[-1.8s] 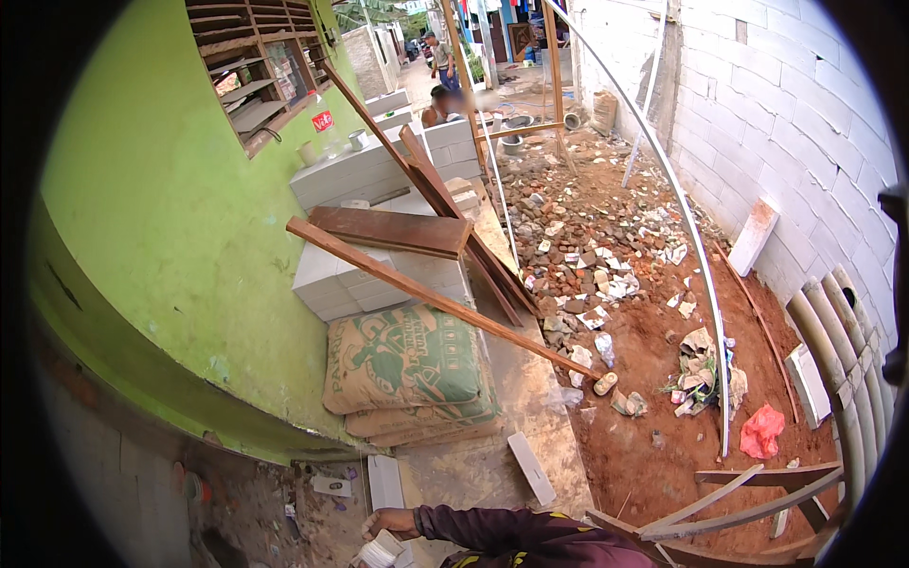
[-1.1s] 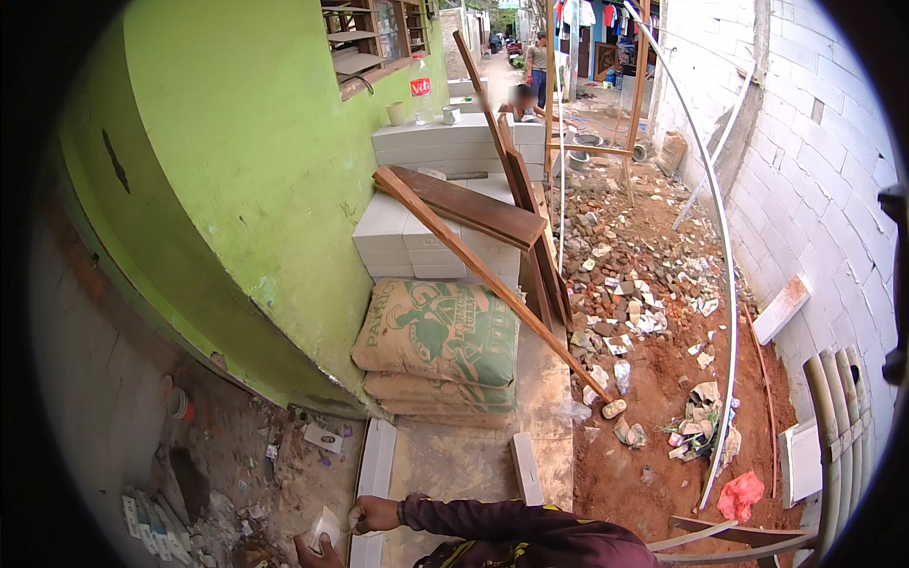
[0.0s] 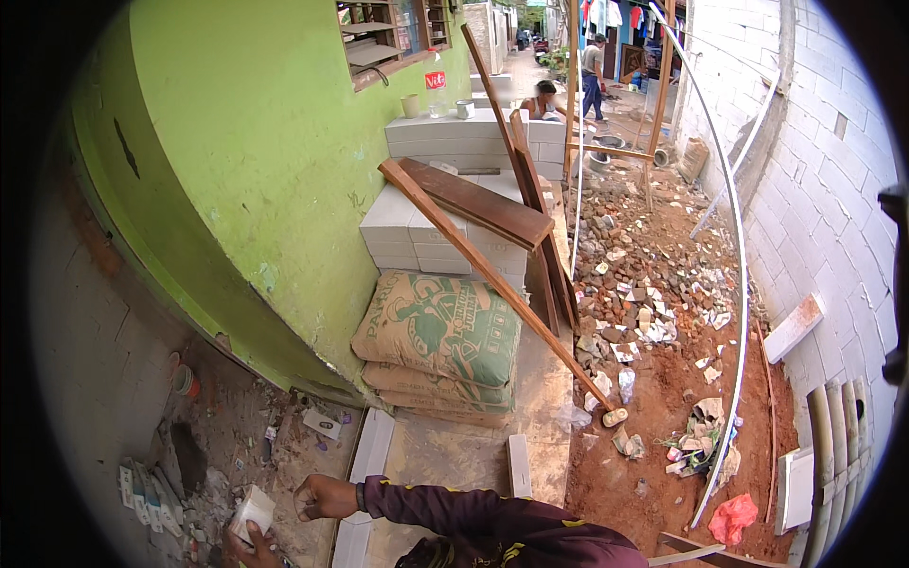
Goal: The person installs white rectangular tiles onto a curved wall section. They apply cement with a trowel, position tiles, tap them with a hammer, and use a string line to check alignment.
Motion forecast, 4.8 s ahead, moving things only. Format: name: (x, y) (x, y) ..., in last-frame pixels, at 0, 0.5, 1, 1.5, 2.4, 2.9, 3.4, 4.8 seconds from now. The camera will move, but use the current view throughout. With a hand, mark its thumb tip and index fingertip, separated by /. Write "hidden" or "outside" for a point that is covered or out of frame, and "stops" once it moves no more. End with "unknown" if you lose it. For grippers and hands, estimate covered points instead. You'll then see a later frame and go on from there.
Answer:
wooden spool of white string: (253, 514) outside outside outside outside outside outside (320, 504)
left hand: (250, 525)/(229, 519) outside outside outside outside outside outside (290, 503)/(283, 491)
right hand: (301, 517)/(307, 517) (345, 564)/(347, 566) outside outside outside outside (327, 539)/(327, 543) (316, 456)/(318, 463)

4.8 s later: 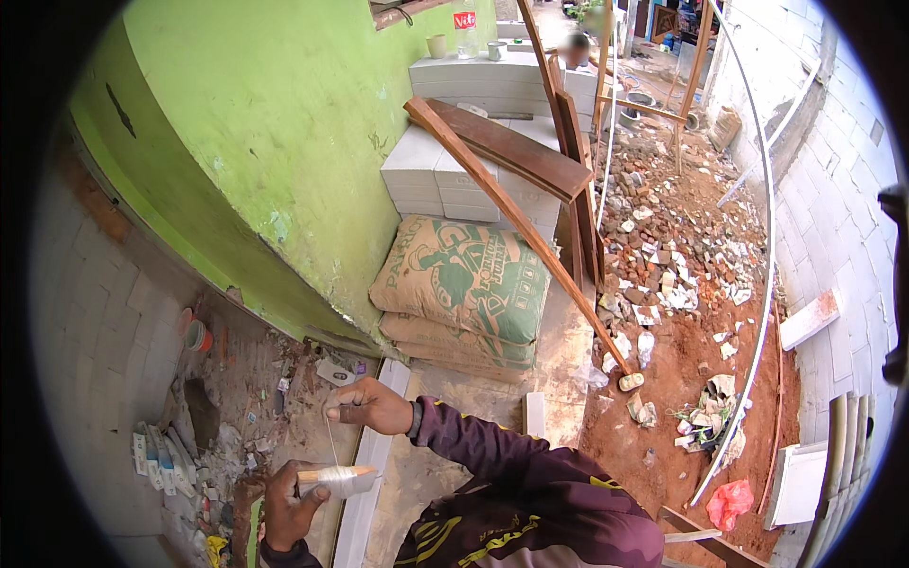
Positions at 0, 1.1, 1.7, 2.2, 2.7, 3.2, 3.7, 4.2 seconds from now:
wooden spool of white string: (337, 480) (344, 492) (320, 520) (234, 480) (237, 406) (281, 438) (334, 488) (305, 468)
left hand: (305, 482)/(297, 467) (316, 488)/(308, 472) (292, 524)/(281, 496) (209, 499)/(188, 446) (253, 441)/(233, 419) (292, 459)/(271, 440) (313, 492)/(300, 471) (299, 485)/(286, 470)
right hand: (332, 427)/(335, 433) (325, 426)/(324, 433) (314, 351)/(314, 350) (287, 399)/(287, 409) (332, 462)/(331, 459) (340, 444)/(341, 444) (336, 453)/(339, 460) (344, 474)/(340, 473)

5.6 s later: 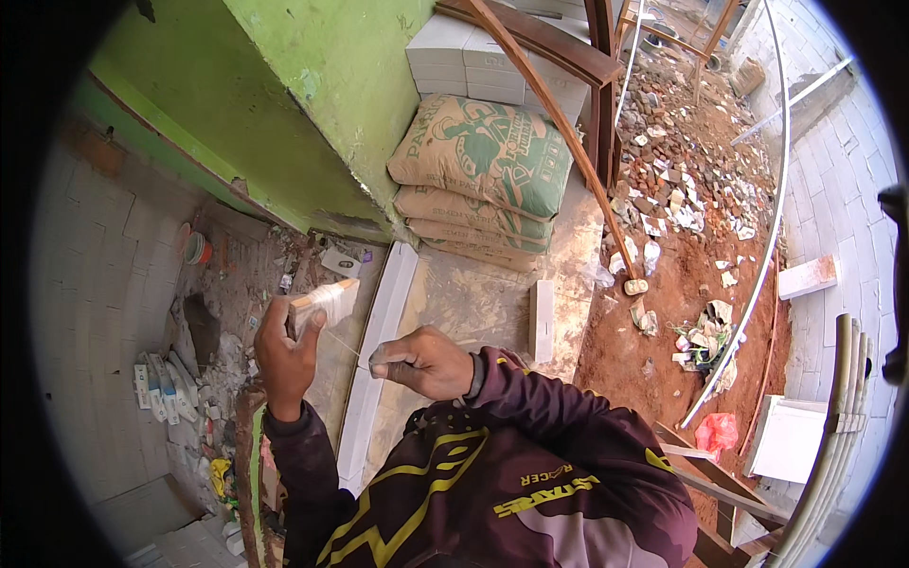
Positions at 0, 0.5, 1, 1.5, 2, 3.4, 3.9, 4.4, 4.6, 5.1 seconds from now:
wooden spool of white string: (324, 305) (378, 374) (397, 314) (451, 239) (401, 173) (459, 40) stops
trowel with wooden handle: (503, 2) (503, 2) (503, 2) (503, 2) (503, 2) (503, 2) (503, 2) (512, 22) (513, 19) outside
left hand: (334, 333)/(319, 322) (354, 385)/(351, 352) (396, 322)/(381, 310) (431, 241)/(421, 241) (398, 180)/(387, 183) (406, 218)/(400, 222) (419, 328)/(412, 333) (397, 291)/(388, 302) (407, 292)/(399, 302) (398, 271)/(398, 274)
right hand: (386, 347)/(391, 346) (402, 350)/(397, 358) (442, 309)/(436, 311) (460, 239)/(454, 250) (436, 192)/(435, 193) (459, 32)/(469, 40) (423, 45)/(418, 47) (529, 26)/(536, 27) (527, 18)/(534, 19) outside/(529, 4)

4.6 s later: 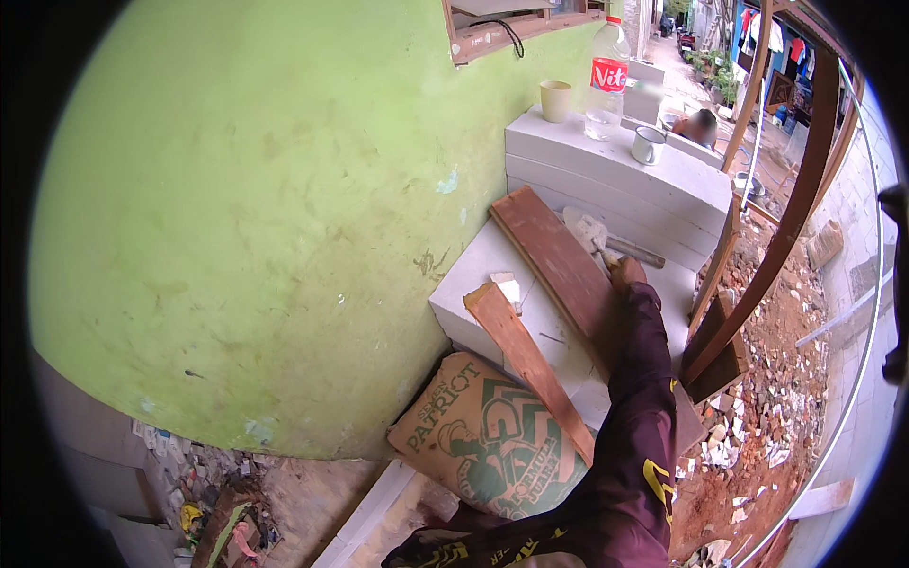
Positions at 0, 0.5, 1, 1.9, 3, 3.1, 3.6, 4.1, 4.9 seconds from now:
trowel with wooden handle: (596, 246) (626, 280) (576, 437) (450, 535) (604, 565) outside outside outside (507, 478)
left hand: (381, 551)/(374, 549) (378, 529)/(377, 532) (403, 477)/(417, 468) (402, 523)/(462, 526) outside outside outside outside (508, 504)/(513, 499)
right hand: (615, 253)/(624, 252) (651, 320)/(617, 325) (586, 478)/(526, 504) outside/(440, 563) outside outside unknown

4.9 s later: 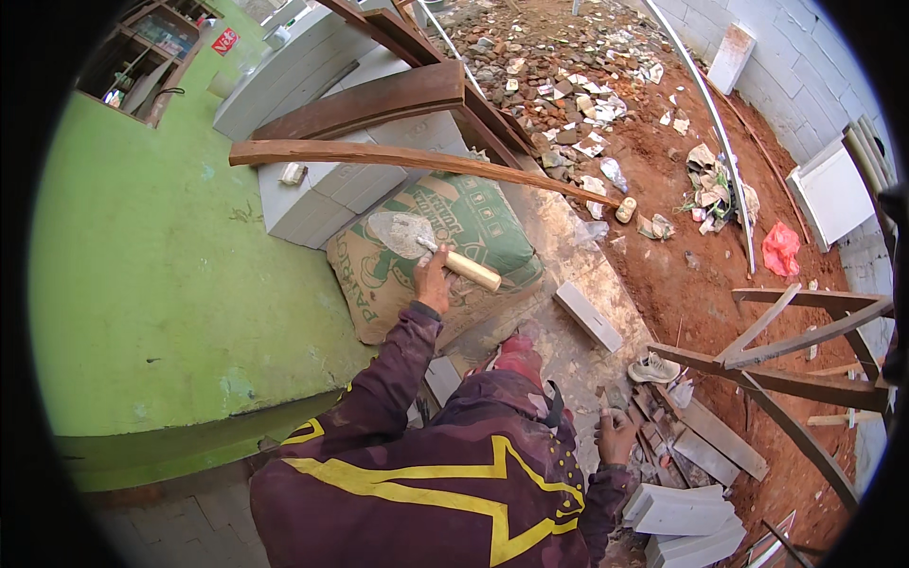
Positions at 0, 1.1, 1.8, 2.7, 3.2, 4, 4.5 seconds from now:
left hand: (441, 248)/(446, 246) (390, 215)/(389, 217) (561, 355)/(560, 343) (643, 479)/(643, 469) (690, 534)/(683, 526) outside outside
right hand: (604, 408)/(600, 416) (569, 416)/(570, 424) (574, 481)/(570, 479) outside outside outside outside

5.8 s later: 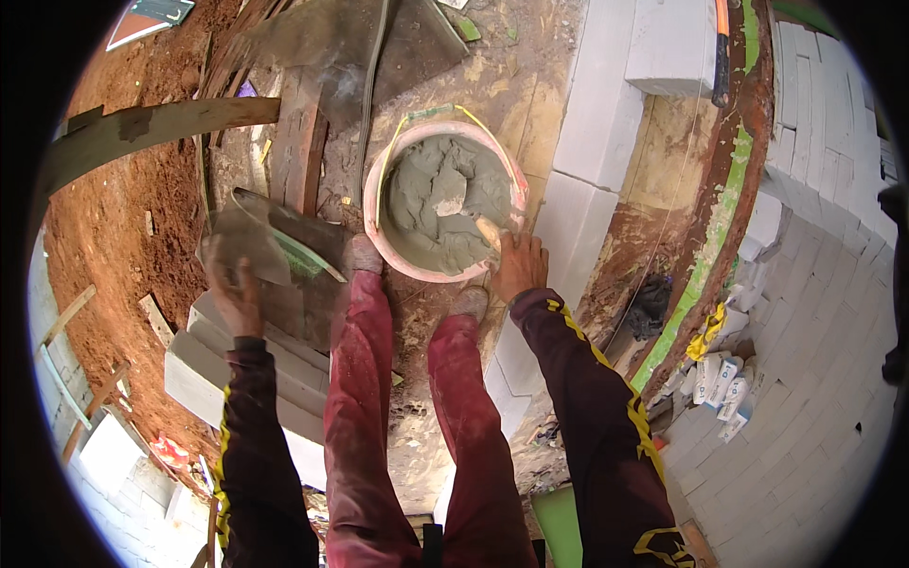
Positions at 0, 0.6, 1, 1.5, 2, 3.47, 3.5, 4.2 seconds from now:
mortar-coated trowel with wooden handle: (466, 210) (488, 259) (474, 186) (468, 223) (378, 242) (585, 184) (592, 179) (553, 202)
pink mortar bucket with yellow handle: (445, 199) (445, 200) (429, 191) (416, 189) stops
folded dark mesh sheet with green edge: (277, 263) (259, 279) stops
left hand: (246, 262)/(218, 241) (369, 218)/(370, 223) (345, 175)/(355, 193) (337, 243)/(322, 230) (382, 447)/(361, 418) (358, 423)/(340, 398) (357, 422)/(339, 397) (356, 430)/(341, 407)
right hand: (500, 261)/(505, 241) (490, 280)/(496, 270) (460, 211)/(483, 194) (473, 271)/(481, 245) (363, 267)/(369, 259) (564, 209)/(559, 192) (575, 193)/(575, 182) (520, 217)/(548, 220)

